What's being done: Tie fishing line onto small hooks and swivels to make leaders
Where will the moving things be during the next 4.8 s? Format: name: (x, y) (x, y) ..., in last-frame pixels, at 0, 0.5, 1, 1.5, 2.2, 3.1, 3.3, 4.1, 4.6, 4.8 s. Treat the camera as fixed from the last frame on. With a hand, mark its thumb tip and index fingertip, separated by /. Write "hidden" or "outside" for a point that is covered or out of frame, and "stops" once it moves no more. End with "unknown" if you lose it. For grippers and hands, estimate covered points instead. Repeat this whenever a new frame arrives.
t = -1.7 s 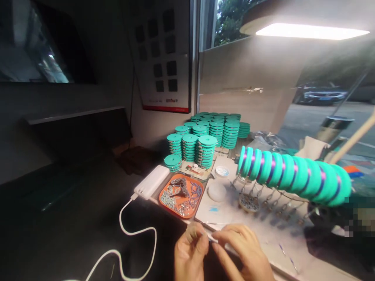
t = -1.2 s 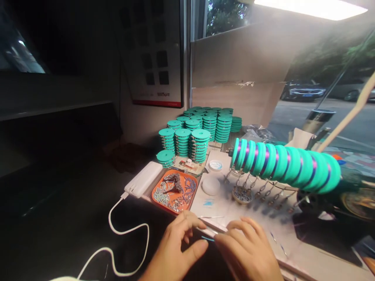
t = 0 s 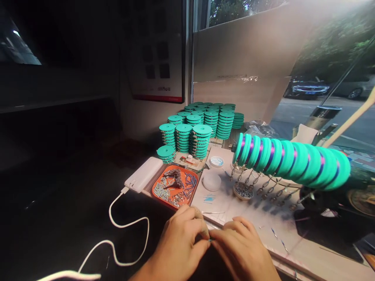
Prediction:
thin fishing line with blue sleeve: (210, 240) (206, 235) (205, 229) (204, 231) (202, 234) (201, 234) (201, 234) (216, 223) (214, 220) (214, 218)
left hand: (207, 242)/(210, 245) (196, 238)/(200, 238) (185, 215)/(189, 216) (182, 197)/(186, 202) (194, 225)/(183, 217) (196, 226)/(184, 216) (195, 226)/(183, 217) (198, 236)/(209, 221) (192, 234)/(207, 219) (198, 238)/(213, 235)
right hand: (221, 239)/(210, 236) (222, 235)/(215, 241) (215, 226)/(210, 235) (217, 224)/(214, 233) (215, 234)/(212, 245) (213, 235)/(210, 245) (213, 235)/(210, 245) (224, 218)/(224, 229) (223, 218)/(222, 227) (223, 217)/(222, 226)

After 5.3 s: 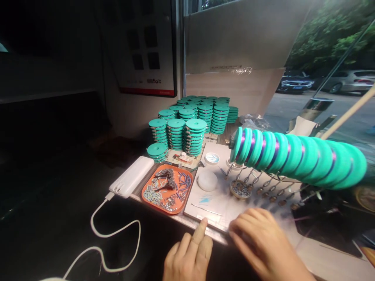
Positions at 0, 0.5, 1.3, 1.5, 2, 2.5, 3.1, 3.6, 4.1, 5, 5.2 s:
thin fishing line with blue sleeve: (219, 227) (240, 232) (245, 248) (246, 254) (245, 254) (245, 262) (246, 262) (255, 270) (253, 260) (246, 259) (246, 260)
small metal swivel: hidden hidden hidden hidden (240, 253) (245, 264) hidden hidden hidden hidden hidden
left hand: (192, 248)/(209, 236) (193, 245)/(217, 221) unknown
right hand: (233, 228)/(233, 239) (264, 236)/(269, 257) (267, 252)/(267, 264) (252, 258)/(252, 270) (255, 251)/(254, 262) (253, 256)/(252, 268) (248, 263)/(245, 268) (260, 269)/(258, 277) (261, 260)/(259, 273) (250, 260)/(244, 261) (257, 265)/(251, 268)

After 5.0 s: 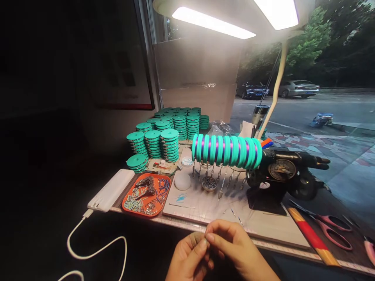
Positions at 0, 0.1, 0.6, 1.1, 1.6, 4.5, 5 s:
thin fishing line with blue sleeve: (206, 237) (206, 237) (210, 239) (209, 242) (209, 246) (255, 269) (223, 238)
small metal swivel: hidden hidden (210, 241) (209, 243) hidden (226, 241) (213, 234)
left hand: (210, 240)/(215, 249) (207, 239)/(212, 250) (215, 242)/(216, 255) (211, 247)/(213, 257) (210, 249)/(211, 259) (231, 243)/(228, 241) (217, 234)/(216, 238)
right hand: (206, 235)/(206, 240) (208, 236)/(209, 242) (211, 237)/(212, 244) (209, 240)/(209, 244) (208, 244)/(208, 247) unknown

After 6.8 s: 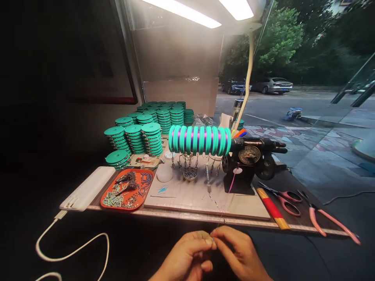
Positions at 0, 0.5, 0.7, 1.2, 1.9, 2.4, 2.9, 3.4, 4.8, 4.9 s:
thin fishing line with blue sleeve: (213, 237) (193, 224) (186, 215) (196, 214) (224, 239) (227, 239) (203, 221) (209, 216) (235, 242) (236, 243)
small metal swivel: (212, 241) hidden hidden hidden (223, 244) (224, 240) hidden hidden (234, 246) (235, 248)
left hand: (216, 243)/(213, 245) (208, 233)/(207, 245) (197, 221)/(199, 233) (195, 230)/(209, 228) (227, 245)/(221, 249) (223, 238)/(223, 250) (214, 227)/(208, 237) (206, 234)/(220, 228) (240, 247)/(232, 248) (242, 249)/(235, 250)
right hand: (217, 240)/(212, 246) (195, 229)/(198, 239) (192, 215)/(194, 228) (194, 205)/(195, 216) (222, 240)/(223, 252) (232, 251)/(229, 265) (206, 222)/(209, 233) (206, 210)/(205, 217) (243, 269)/(231, 264) (243, 259)/(234, 260)

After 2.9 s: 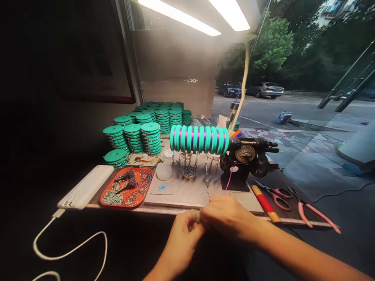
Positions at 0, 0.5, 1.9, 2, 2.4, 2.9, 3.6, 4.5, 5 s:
thin fishing line with blue sleeve: (203, 215) (208, 211) (232, 233) (233, 234) (227, 231) (188, 209) (186, 213) (179, 203) (191, 219)
small metal swivel: hidden hidden (232, 237) (233, 238) (225, 231) hidden hidden hidden (190, 220)
left hand: (213, 219)/(208, 230) (206, 228)/(218, 221) (237, 237)/(230, 239) (239, 238)/(233, 241) (222, 232)/(224, 245) (197, 227)/(206, 226) (191, 224)/(199, 220) (184, 223)/(195, 217) (194, 221)/(185, 226)
right hand: (206, 215)/(209, 226) (205, 206)/(205, 212) (240, 257)/(229, 253) (240, 247)/(231, 250) (231, 262)/(229, 273) (184, 202)/(185, 208) (183, 214)/(185, 224) (172, 197)/(174, 206) (196, 244)/(194, 244)

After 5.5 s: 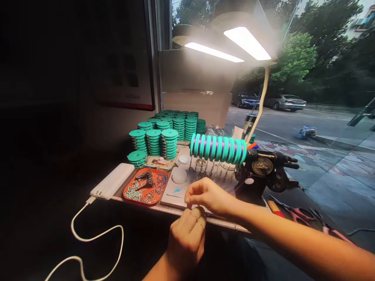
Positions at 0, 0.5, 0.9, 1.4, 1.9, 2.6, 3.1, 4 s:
thin fishing line with blue sleeve: (192, 207) (211, 219) (192, 205) (211, 220) (191, 203) (210, 225) (195, 209) (221, 234)
small metal swivel: (209, 219) (211, 220) (211, 221) (210, 221) (210, 222) (210, 224) (214, 227) (222, 233)
left hand: (202, 223)/(213, 220) (212, 221)/(206, 226) (201, 222)/(210, 221) (211, 222)/(205, 227) (202, 221)/(209, 223) (212, 231)/(212, 235) (199, 226)/(211, 223) (225, 237)/(220, 245)
right hand: (188, 194)/(191, 202) (208, 244)/(206, 250) (188, 193)/(190, 201) (208, 245)/(206, 251) (187, 197)/(188, 202) (209, 254)/(212, 264) (189, 204)/(192, 207) (221, 258)/(222, 267)

